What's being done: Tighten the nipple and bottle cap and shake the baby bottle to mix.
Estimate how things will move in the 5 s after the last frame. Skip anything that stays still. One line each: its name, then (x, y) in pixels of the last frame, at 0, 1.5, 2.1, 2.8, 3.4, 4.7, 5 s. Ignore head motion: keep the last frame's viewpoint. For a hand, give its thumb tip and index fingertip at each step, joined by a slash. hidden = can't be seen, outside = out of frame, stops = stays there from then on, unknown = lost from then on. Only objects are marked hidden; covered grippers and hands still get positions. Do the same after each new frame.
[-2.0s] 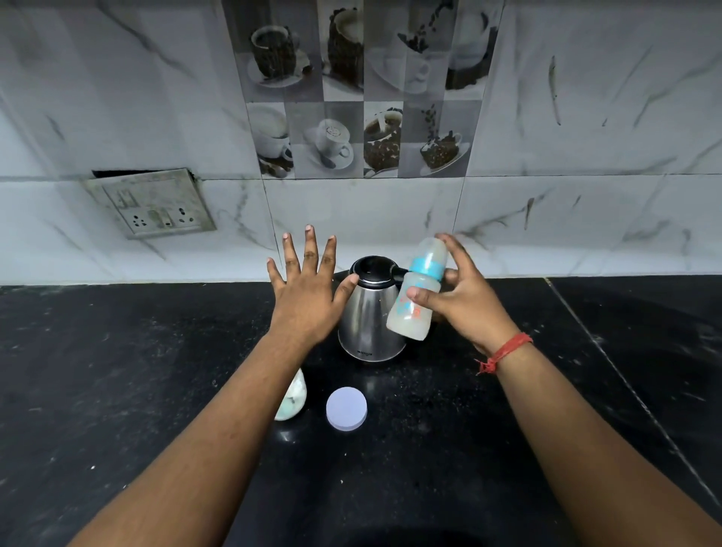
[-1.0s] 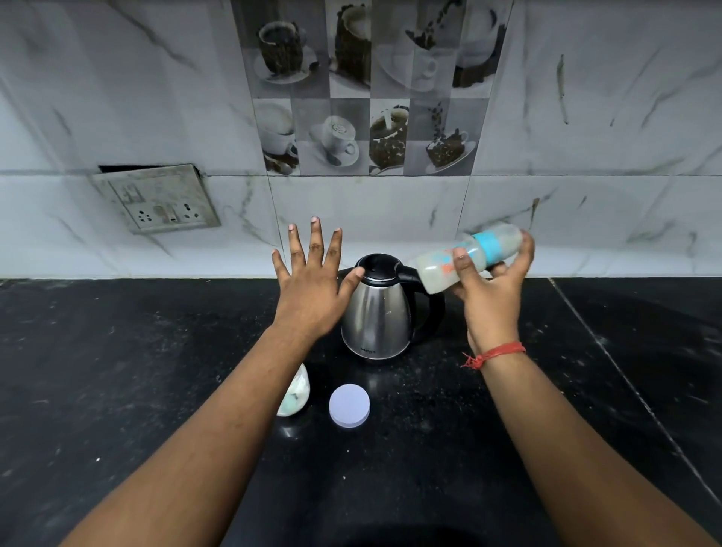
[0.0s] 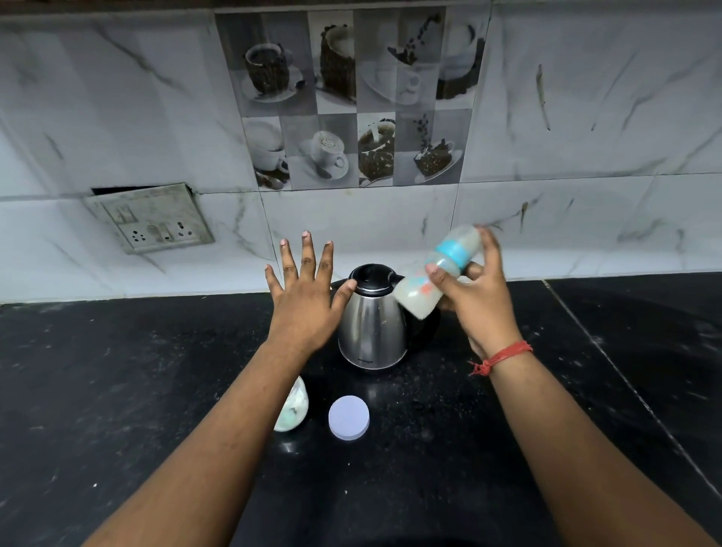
baby bottle with blue collar: (438, 272) (466, 254) (439, 260) (464, 248) (442, 266) (462, 248) (432, 265)
right hand: (426, 268)/(471, 227) (444, 248)/(501, 225) (426, 254)/(475, 217) (444, 246)/(498, 221) (428, 262)/(474, 230) (443, 244)/(494, 215) (424, 261)/(467, 222)

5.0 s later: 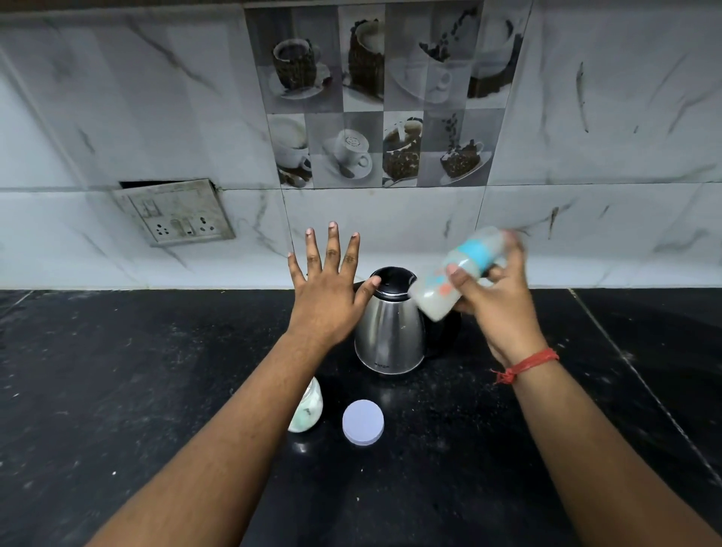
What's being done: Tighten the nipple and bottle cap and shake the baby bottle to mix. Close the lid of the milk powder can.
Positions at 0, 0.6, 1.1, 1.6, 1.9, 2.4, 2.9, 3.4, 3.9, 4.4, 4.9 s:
baby bottle with blue collar: (457, 273) (452, 280) (447, 287) (471, 274) (452, 287) (456, 299) (458, 346) (453, 392) (448, 405) stops
left hand: (376, 275)/(352, 232) (378, 275)/(353, 231) (377, 276)/(352, 233) (376, 278)/(352, 236) (377, 274)/(353, 231) (388, 290)/(365, 248) (406, 354)/(386, 313) (422, 406)/(405, 360) (422, 411)/(405, 366) (394, 379)/(378, 337) (311, 358)/(287, 322)
right hand: (449, 268)/(496, 229) (444, 274)/(487, 228) (443, 280)/(491, 233) (463, 267)/(513, 233) (450, 280)/(491, 238) (446, 294)/(485, 254) (439, 358)/(484, 301) (436, 408)/(466, 349) (432, 426)/(461, 369) (436, 355)/(457, 321) (343, 406)/(350, 371)

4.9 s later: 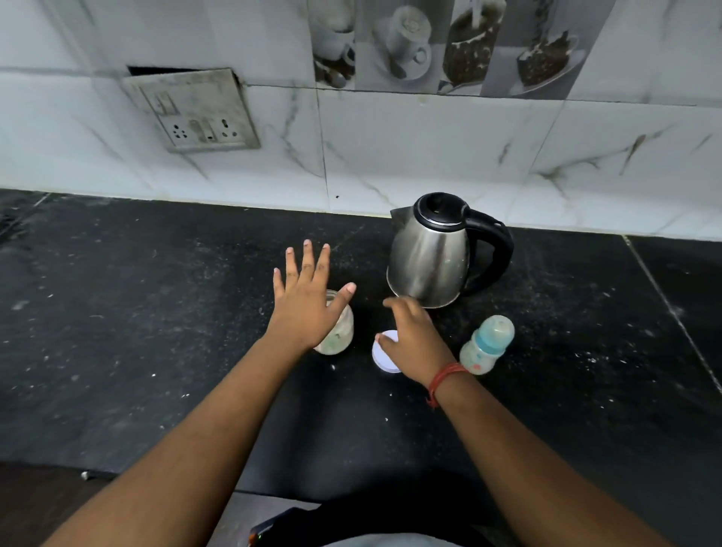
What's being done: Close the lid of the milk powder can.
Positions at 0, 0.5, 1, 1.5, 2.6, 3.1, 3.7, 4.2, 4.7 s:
clear milk powder jar: (335, 325) (323, 321) (330, 317) (385, 315) (410, 292) (419, 312) (416, 308) (373, 319) (366, 331)
round lavender lid: (387, 352) (381, 352) (391, 331) (411, 297) (419, 265) (430, 276) (418, 266) (374, 301) (364, 315)
left hand: (349, 285)/(323, 246) (340, 346)/(308, 294) (351, 344)/(326, 301) (404, 346)/(382, 287) (422, 315)/(397, 262) (427, 326)/(415, 277) (430, 318)/(405, 273) (392, 343)/(363, 293) (377, 357)/(354, 304)
right hand: (378, 335)/(385, 302) (373, 368)/(376, 330) (377, 343)/(391, 309) (396, 314)/(397, 269) (428, 284)/(420, 248) (414, 292)/(409, 258) (402, 260)/(404, 255) (397, 321)/(391, 284) (391, 337)/(381, 303)

